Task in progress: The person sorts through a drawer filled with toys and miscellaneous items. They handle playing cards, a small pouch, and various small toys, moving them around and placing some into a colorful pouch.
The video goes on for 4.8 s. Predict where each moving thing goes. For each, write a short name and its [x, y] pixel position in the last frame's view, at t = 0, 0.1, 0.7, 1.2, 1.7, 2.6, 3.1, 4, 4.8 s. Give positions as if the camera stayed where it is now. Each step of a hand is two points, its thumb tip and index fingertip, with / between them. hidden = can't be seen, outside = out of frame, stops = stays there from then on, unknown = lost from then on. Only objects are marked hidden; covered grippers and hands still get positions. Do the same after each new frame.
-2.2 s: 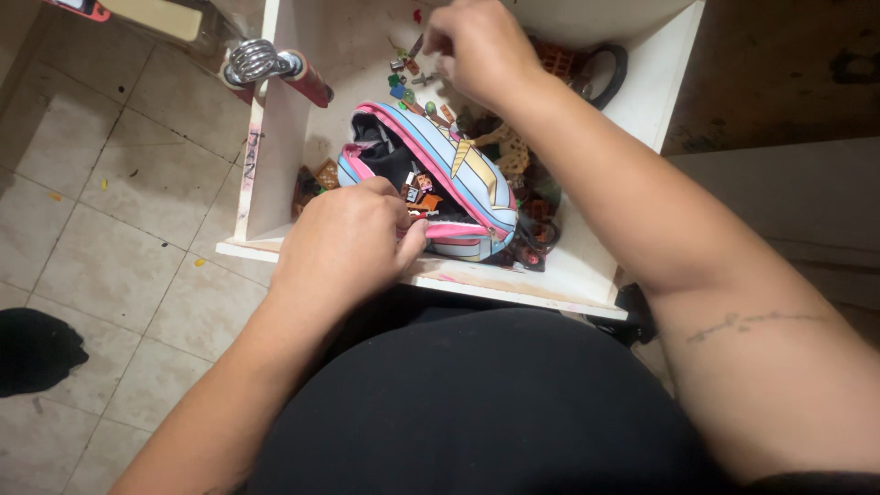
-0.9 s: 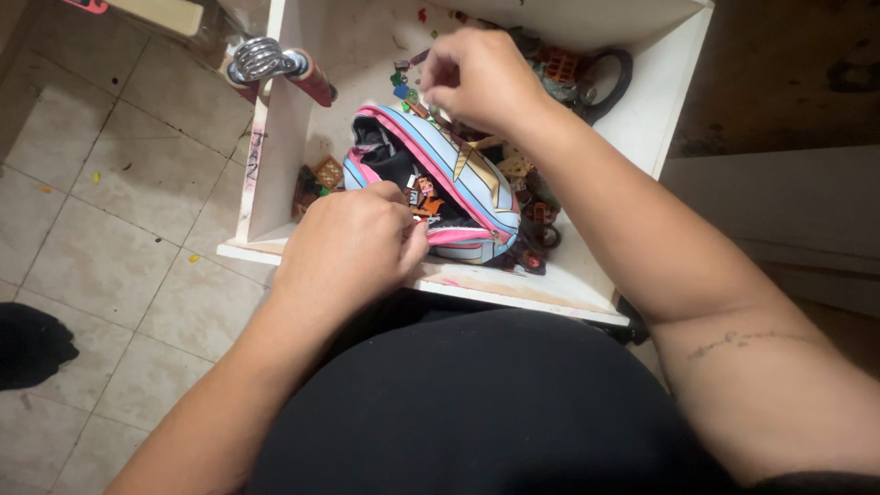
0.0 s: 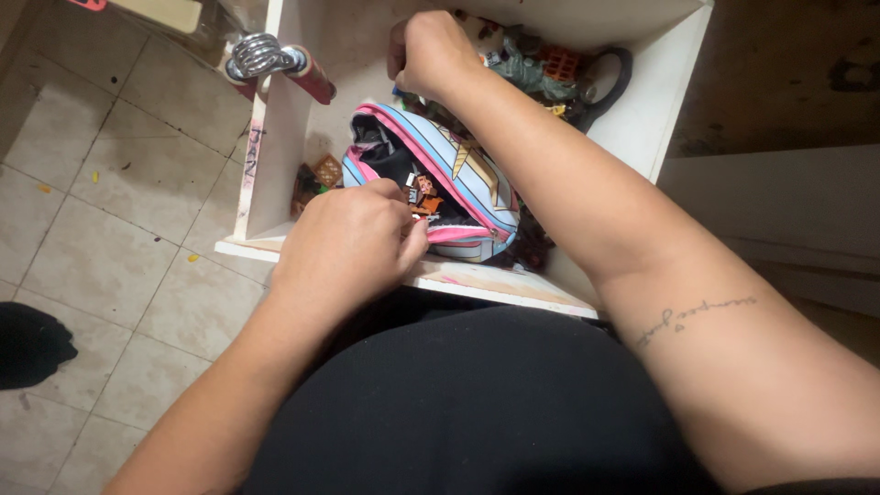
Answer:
pastel unicorn zip pouch: [435, 182] [433, 181] [435, 183] [438, 183] [437, 184] [441, 189] [444, 188] [429, 180] [461, 192]
gray-green toy dinosaur: [523, 71] [523, 71] [523, 71] [523, 71] [523, 71] [523, 71] [519, 77] [585, 211] [585, 211]
tan studded building plate: hidden hidden hidden hidden hidden hidden [533, 102] [533, 102] [551, 62]
bunch of small green and gray bricks: [400, 80] [398, 79] [411, 139] [426, 207] [426, 207] [426, 207] hidden hidden hidden
left hand: [419, 223]/[397, 237] [418, 222]/[397, 237] [419, 222]/[397, 236] [422, 224]/[396, 240] [423, 225]/[398, 239] [423, 224]/[400, 239] [425, 227]/[406, 230] [420, 234]/[403, 230] [430, 247]/[425, 232]
right hand: [407, 78]/[399, 71] [406, 80]/[399, 71] [432, 156]/[424, 145] [445, 59]/[436, 48] [420, 74]/[410, 54] [431, 184]/[435, 151] [528, 97]/[537, 43] [517, 203]/[557, 174] [541, 85]/[550, 42]

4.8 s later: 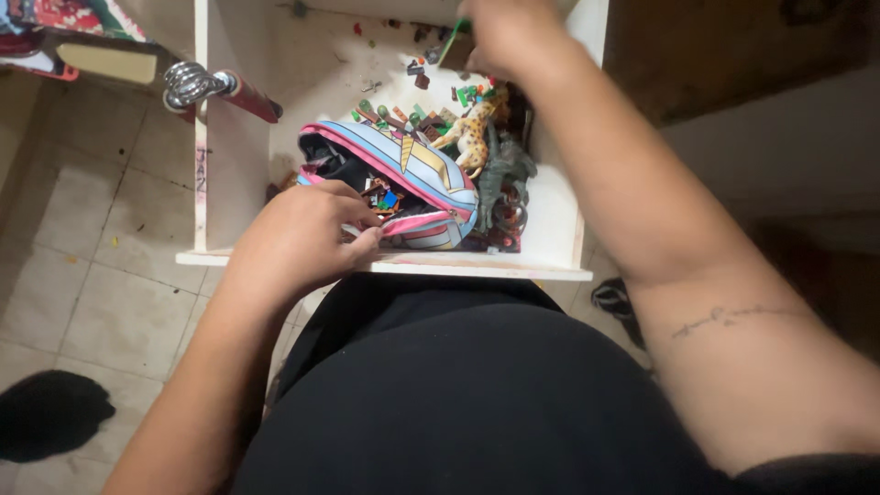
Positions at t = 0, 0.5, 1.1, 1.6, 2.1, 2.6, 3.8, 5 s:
pastel unicorn zip pouch: [395, 183] [391, 156] [343, 134] [341, 128] [339, 122] [343, 122] [341, 129] [342, 135]
yellow toy giraffe: [470, 138] [470, 138] [470, 138] [470, 138] [455, 182] [444, 187] stops
tan studded building plate: [457, 47] [378, 154] [333, 119] stops
brown rectangular building plate: hidden hidden hidden [429, 130] [429, 130] [429, 130] [429, 130] [426, 84]
orange lattice building piece: [485, 46] [485, 46] [477, 54] [470, 61] [455, 68] [461, 64] hidden hidden
left hand: [374, 239]/[371, 227] [368, 206]/[365, 191] [355, 180]/[321, 158] [353, 188]/[329, 144] [352, 185]/[335, 132] [352, 178]/[333, 136] [333, 155]/[318, 134] [327, 158]/[316, 147]
right hand: [471, 71]/[470, 30] [394, 155]/[377, 111] [436, 113]/[429, 88] [438, 112]/[462, 50] [450, 135]/[454, 137] [461, 88]/[482, 61] [402, 86]/[396, 82] [451, 75]/[444, 60]

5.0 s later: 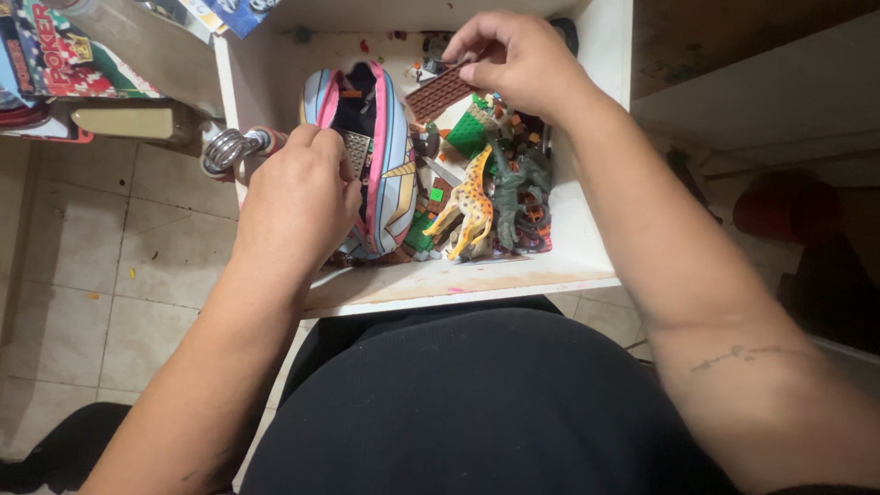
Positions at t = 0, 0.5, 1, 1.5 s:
yellow toy giraffe: [470, 202] [470, 202] [520, 223] [501, 214]
brown rectangular building plate: [440, 94] [358, 144] stops
brown plate with green tile: [439, 194] [439, 194] [447, 200] [461, 195]
right hand: [462, 80]/[453, 65] [437, 165]/[433, 155] [467, 207]/[454, 183] [462, 190]/[458, 166]

